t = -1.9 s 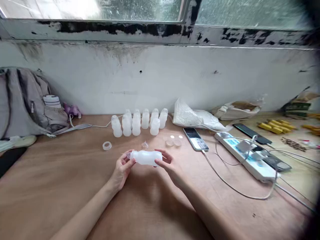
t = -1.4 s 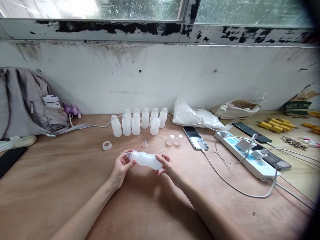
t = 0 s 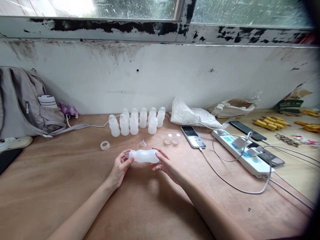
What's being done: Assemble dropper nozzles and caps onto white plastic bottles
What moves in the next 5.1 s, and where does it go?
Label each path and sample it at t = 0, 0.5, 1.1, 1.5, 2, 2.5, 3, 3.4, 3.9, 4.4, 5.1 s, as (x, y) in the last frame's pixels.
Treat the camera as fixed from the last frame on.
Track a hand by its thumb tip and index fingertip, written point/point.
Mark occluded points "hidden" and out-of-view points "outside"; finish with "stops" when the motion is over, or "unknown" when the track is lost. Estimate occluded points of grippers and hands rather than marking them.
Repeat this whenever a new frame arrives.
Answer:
white plastic bottle: (145, 156) (144, 156) (144, 158) (149, 163) (148, 165) (149, 166) (149, 168) (150, 171) (140, 159) (140, 161) (135, 164)
left hand: (133, 157)/(132, 150) (132, 156)/(131, 150) (132, 156)/(135, 153) (139, 167)/(137, 156) (138, 163)/(137, 155) (140, 168)/(139, 158) (140, 167)/(139, 162) (141, 173)/(139, 164) (133, 156)/(137, 155) (133, 157)/(135, 154) (141, 164)/(135, 155)
right hand: (156, 153)/(152, 149) (151, 163)/(151, 147) (151, 167)/(150, 152) (157, 153)/(157, 170) (155, 153)/(152, 163) (154, 156)/(151, 168) (153, 158)/(152, 168) (153, 159)/(149, 171) (146, 166)/(141, 156) (143, 177)/(143, 156) (169, 147)/(170, 135)

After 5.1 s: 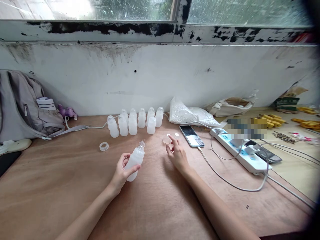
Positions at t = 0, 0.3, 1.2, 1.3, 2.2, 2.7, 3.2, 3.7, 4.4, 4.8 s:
white plastic bottle: (134, 164) (134, 162) (132, 160) (132, 161) (139, 175) (141, 181) (143, 164) (144, 132) (142, 125) (142, 125)
clear dome cap: (166, 139) (165, 142) (154, 153) (153, 154) (154, 172) (156, 176) (152, 161) (150, 123) (141, 115) (142, 114)
left hand: (140, 164)/(134, 156) (139, 164)/(137, 156) (135, 161)/(133, 155) (136, 163)/(134, 156) (144, 179)/(141, 170) (143, 179)/(142, 176) (143, 171)/(142, 160) (121, 154)/(122, 148) (112, 150)/(114, 147) (112, 151)/(113, 147)
right hand: (168, 146)/(168, 135) (168, 144)/(168, 136) (161, 148)/(159, 149) (159, 149)/(157, 150) (158, 160)/(156, 170) (159, 162)/(157, 174) (155, 155)/(152, 155) (146, 125)/(148, 118) (141, 118)/(140, 113) (142, 118)/(142, 111)

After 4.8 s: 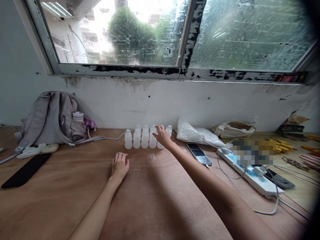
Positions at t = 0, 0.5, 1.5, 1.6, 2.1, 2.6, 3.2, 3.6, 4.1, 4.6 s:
white screw collar ring: (119, 155) (123, 156) (151, 171) (151, 171) (152, 174) (153, 172) (156, 176) (155, 181) (154, 181) (154, 177)
clear dropper nozzle: (153, 157) (153, 158) (158, 174) (156, 174) (155, 177) (156, 175) (156, 177) (155, 182) (154, 182) (154, 178)
left hand: (127, 160)/(128, 156) (127, 160)/(128, 154) (148, 165)/(152, 164) (149, 166)/(152, 164) (154, 169)/(154, 167) (155, 172)/(154, 167) (155, 173)/(155, 172) (157, 177)/(158, 179) (155, 177)/(155, 176) (153, 174)/(154, 173)
right hand: (154, 133)/(154, 127) (154, 158)/(154, 157) (160, 175)/(157, 169) (159, 176)/(156, 169) (160, 179)/(155, 170) (160, 171)/(158, 169) (158, 170)/(156, 170) (157, 175)/(156, 178) (157, 176)/(156, 179) (156, 174)/(156, 175)

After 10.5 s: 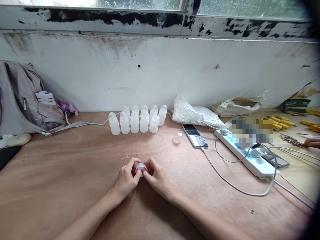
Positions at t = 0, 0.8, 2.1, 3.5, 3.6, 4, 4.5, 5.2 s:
white plastic bottle: (154, 124) (154, 124) (154, 124) (153, 124) (152, 129) (146, 154) (151, 158) (150, 160)
white screw collar ring: (141, 167) (140, 167) (138, 164) (136, 159) (136, 157) (134, 155) (133, 154) (135, 157)
clear dropper nozzle: (141, 168) (141, 168) (140, 158) (135, 159) (134, 157) (132, 157) stops
left hand: (140, 170)/(142, 165) (141, 169)/(142, 165) (137, 166)/(140, 157) (136, 158)/(137, 156) (134, 156)/(136, 155) (129, 154)/(132, 153) (129, 154)/(132, 151) (132, 155)/(134, 152)
right hand: (144, 169)/(145, 170) (144, 169)/(143, 170) (144, 169)/(142, 166) (151, 127)/(154, 124) unknown

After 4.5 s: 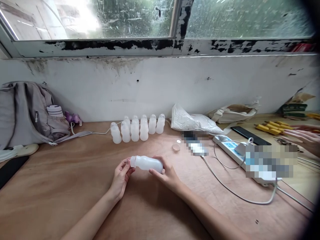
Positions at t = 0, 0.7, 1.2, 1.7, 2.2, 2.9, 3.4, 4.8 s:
white plastic bottle: (149, 164) (148, 166) (146, 167) (146, 162) (146, 167) (146, 164) (144, 164) (142, 173)
white screw collar ring: (133, 161) (135, 164) (133, 163) (133, 162) (134, 164) (133, 163) (132, 163) (129, 167)
right hand: (152, 170)/(152, 159) (151, 171)/(151, 163) (153, 164)/(149, 168) (158, 157)/(153, 159) (157, 157)/(155, 171) (156, 159)/(153, 167) (152, 167)/(150, 161) (147, 173)/(145, 173)

